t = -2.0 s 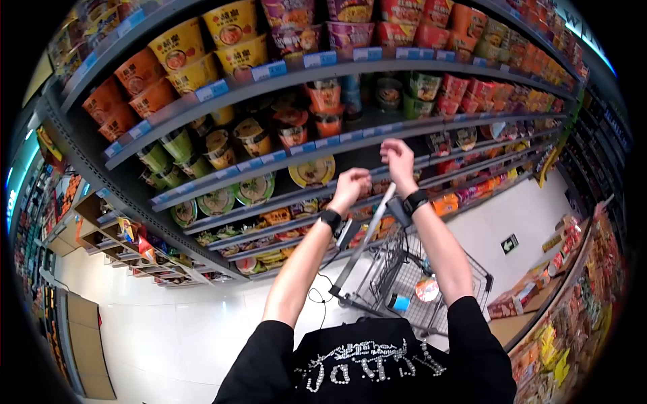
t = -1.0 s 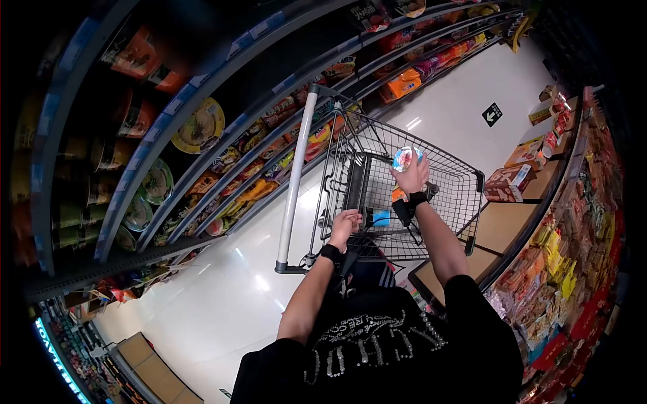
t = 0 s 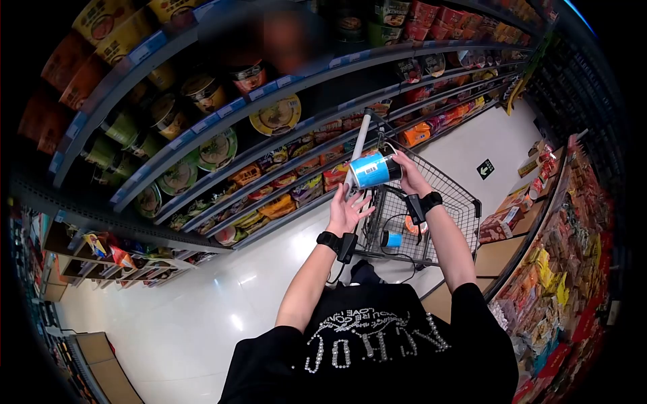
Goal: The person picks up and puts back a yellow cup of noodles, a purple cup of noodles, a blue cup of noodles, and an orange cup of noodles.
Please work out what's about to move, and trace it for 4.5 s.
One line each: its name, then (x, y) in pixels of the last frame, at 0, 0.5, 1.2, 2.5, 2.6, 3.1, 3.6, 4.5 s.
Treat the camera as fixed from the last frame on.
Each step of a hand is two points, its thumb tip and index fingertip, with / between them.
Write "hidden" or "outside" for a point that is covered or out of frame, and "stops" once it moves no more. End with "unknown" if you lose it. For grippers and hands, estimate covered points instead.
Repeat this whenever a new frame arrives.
blue noodle cup with black rim: (374, 170) (279, 209) (302, 156) (340, 31) (334, 32) (325, 42) stops
blue noodle cup with black rim: hidden hidden hidden hidden hidden hidden (451, 161) (433, 160)
left hand: (343, 182)/(351, 182) (276, 202)/(300, 198) (288, 164)/(291, 154) (335, 49)/(316, 35) (334, 51)/(313, 34) (331, 62)/(325, 56) (417, 136)/(418, 134) (427, 151)/(427, 145)
right hand: (395, 153)/(389, 147) (308, 163)/(305, 167) (319, 123)/(310, 131) (340, 28)/(358, 15) (331, 31)/(350, 11) (336, 45)/(347, 23) (433, 137)/(431, 135) (424, 167)/(432, 153)

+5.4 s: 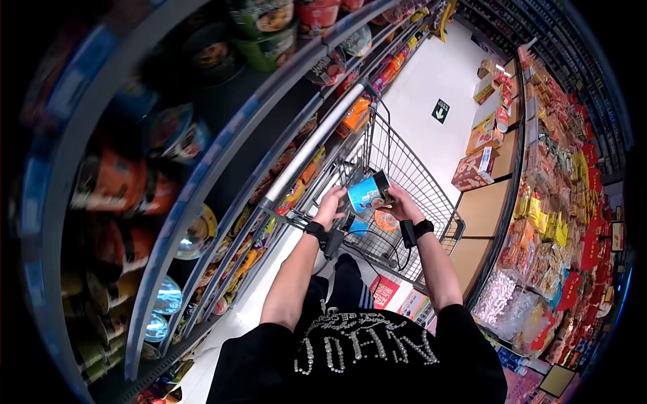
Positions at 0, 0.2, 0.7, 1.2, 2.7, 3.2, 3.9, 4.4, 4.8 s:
blue noodle cup with black rim: (368, 192) (346, 201) (284, 204) (289, 202) (222, 81) stops
blue noodle cup with black rim: hidden hidden hidden hidden (382, 184) (382, 184) (374, 178) (376, 188) (373, 196)
left hand: (343, 187)/(343, 185) (325, 194)/(336, 197) (267, 211)/(290, 200) (269, 214)/(291, 200) (239, 128)/(226, 108) (356, 199)/(359, 194) (349, 206)/(350, 204) (354, 209)/(355, 207) (365, 206)/(352, 207)
right hand: (389, 187)/(385, 179) (371, 183)/(358, 178) (301, 171)/(291, 164) (304, 169)/(294, 166) (236, 93)/(248, 41) (381, 198)/(378, 195) (373, 187)/(377, 170) (370, 187)/(386, 174) (372, 190)/(378, 185)

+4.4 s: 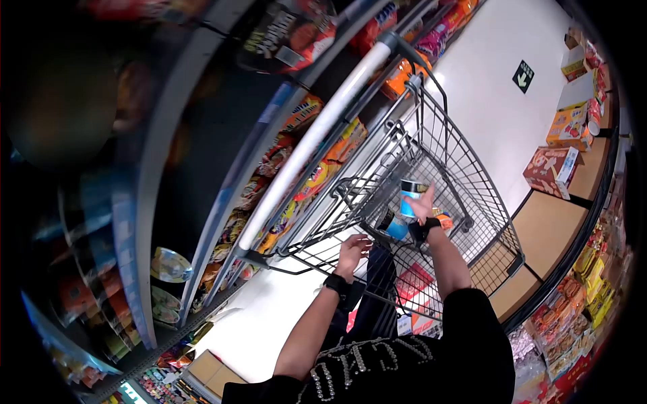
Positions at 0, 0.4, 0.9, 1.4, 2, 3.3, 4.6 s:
blue noodle cup with black rim: (411, 199) (381, 245) (299, 314) (247, 355) (250, 359) (54, 300) (59, 266)
left hand: (364, 240)/(368, 234) (361, 266)/(355, 247) (279, 321)/(293, 297) (231, 358)/(246, 350) (236, 360)/(249, 355) (75, 342)/(58, 305) (300, 305)/(305, 292)
right hand: (404, 195)/(433, 176) (381, 239)/(401, 220) (314, 312)/(311, 296) (245, 366)/(236, 351) (244, 373)/(237, 361) unknown

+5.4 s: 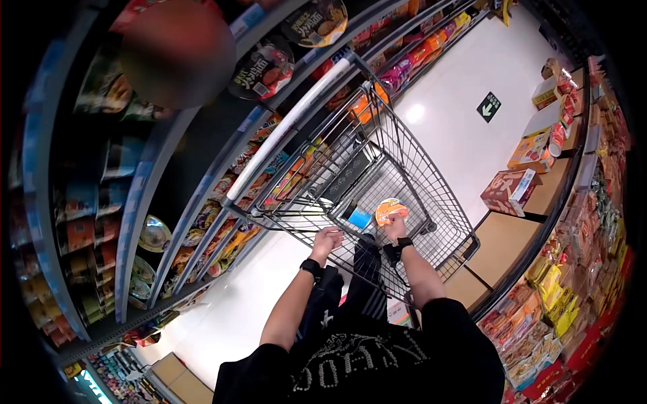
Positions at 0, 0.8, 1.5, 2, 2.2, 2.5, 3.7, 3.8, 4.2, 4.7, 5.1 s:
blue noodle cup with black rim: (357, 217) (359, 223) (322, 207) (254, 244) (237, 258) (214, 272) (130, 214) (104, 206) (76, 175) (82, 156) (83, 158)
left hand: (335, 235)/(338, 226) (322, 206)/(320, 202) (316, 233)/(295, 210) (227, 277)/(244, 259) (211, 290)/(226, 273) (196, 296)/(205, 282) (125, 244)/(124, 223) (105, 239)/(99, 217) (85, 205)/(73, 189) (88, 184)/(77, 169) (186, 233)/(187, 221)
right hand: (384, 221)/(388, 213) (353, 218)/(368, 194) (314, 213)/(334, 192) (244, 245)/(247, 234) (221, 267)/(228, 250) (201, 290)/(198, 263) (122, 254)/(118, 199) (99, 248)/(92, 196) (74, 213)/(61, 163) (78, 178)/(73, 134) (188, 195)/(189, 181)

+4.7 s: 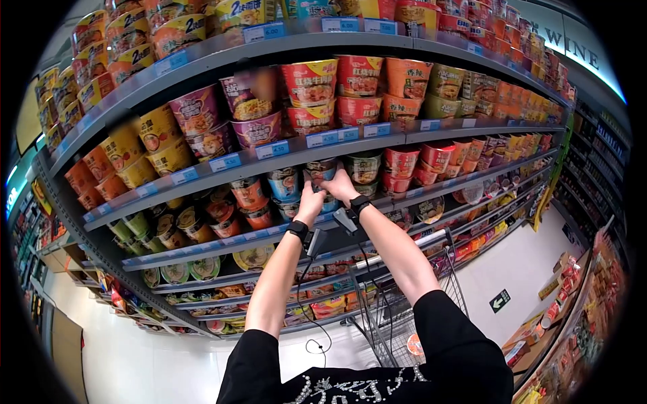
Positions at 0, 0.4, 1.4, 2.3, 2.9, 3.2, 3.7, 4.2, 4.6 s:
orange noodle bowl: (416, 344) (416, 344) (416, 344) (416, 344) (416, 344) (538, 262) (550, 239) (560, 219) (558, 204)
metal wire shopping cart: (406, 303) (406, 303) (479, 289) (534, 231) (546, 224) (554, 220) (565, 202) stops
left hand: (323, 189)/(313, 173) (336, 265)/(340, 260) (434, 289)/(436, 289) (509, 240)/(512, 242) (535, 237)/(534, 239) (539, 250)/(536, 251) (547, 236)/(547, 232) (558, 217)/(557, 212) (557, 197)/(553, 199)
right hand: (316, 179)/(330, 159) (375, 244)/(376, 240) (461, 322)/(459, 326) (518, 267)/(518, 268) (537, 269)/(536, 270) (541, 263)/(544, 262) (554, 243)/(550, 241) (563, 226)/(561, 223) (564, 206)/(562, 205)

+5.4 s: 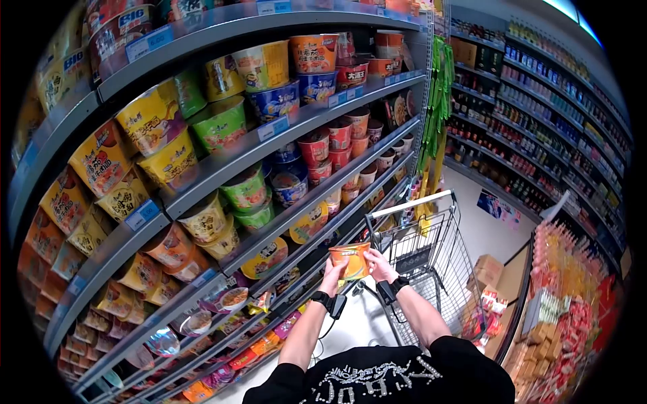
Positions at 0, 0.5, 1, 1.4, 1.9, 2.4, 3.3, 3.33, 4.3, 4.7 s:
orange noodle bowl: (350, 261) (351, 259) (346, 256) (346, 257) (333, 220) (255, 102) (214, 88) (214, 88) hidden hidden
metal wire shopping cart: (425, 268) (425, 268) (425, 268) (425, 268) (425, 268) (425, 268) (425, 268) (425, 268) (423, 278) (416, 285)
left hand: (345, 255)/(339, 250) (347, 251)/(360, 249) (336, 251)/(346, 247) (331, 252)/(343, 245) (335, 214)/(320, 209) (271, 103)/(226, 84) (252, 155)/(250, 142) (260, 165)/(259, 154) (354, 344)/(357, 339) outside
right hand: (366, 250)/(363, 247) (379, 243)/(366, 248) (375, 239)/(367, 229) (375, 243)/(367, 231) (358, 210)/(350, 194) (294, 94)/(295, 58) (289, 139)/(282, 133) (298, 151)/(291, 146) (420, 351)/(421, 353) (412, 356)/(415, 352)

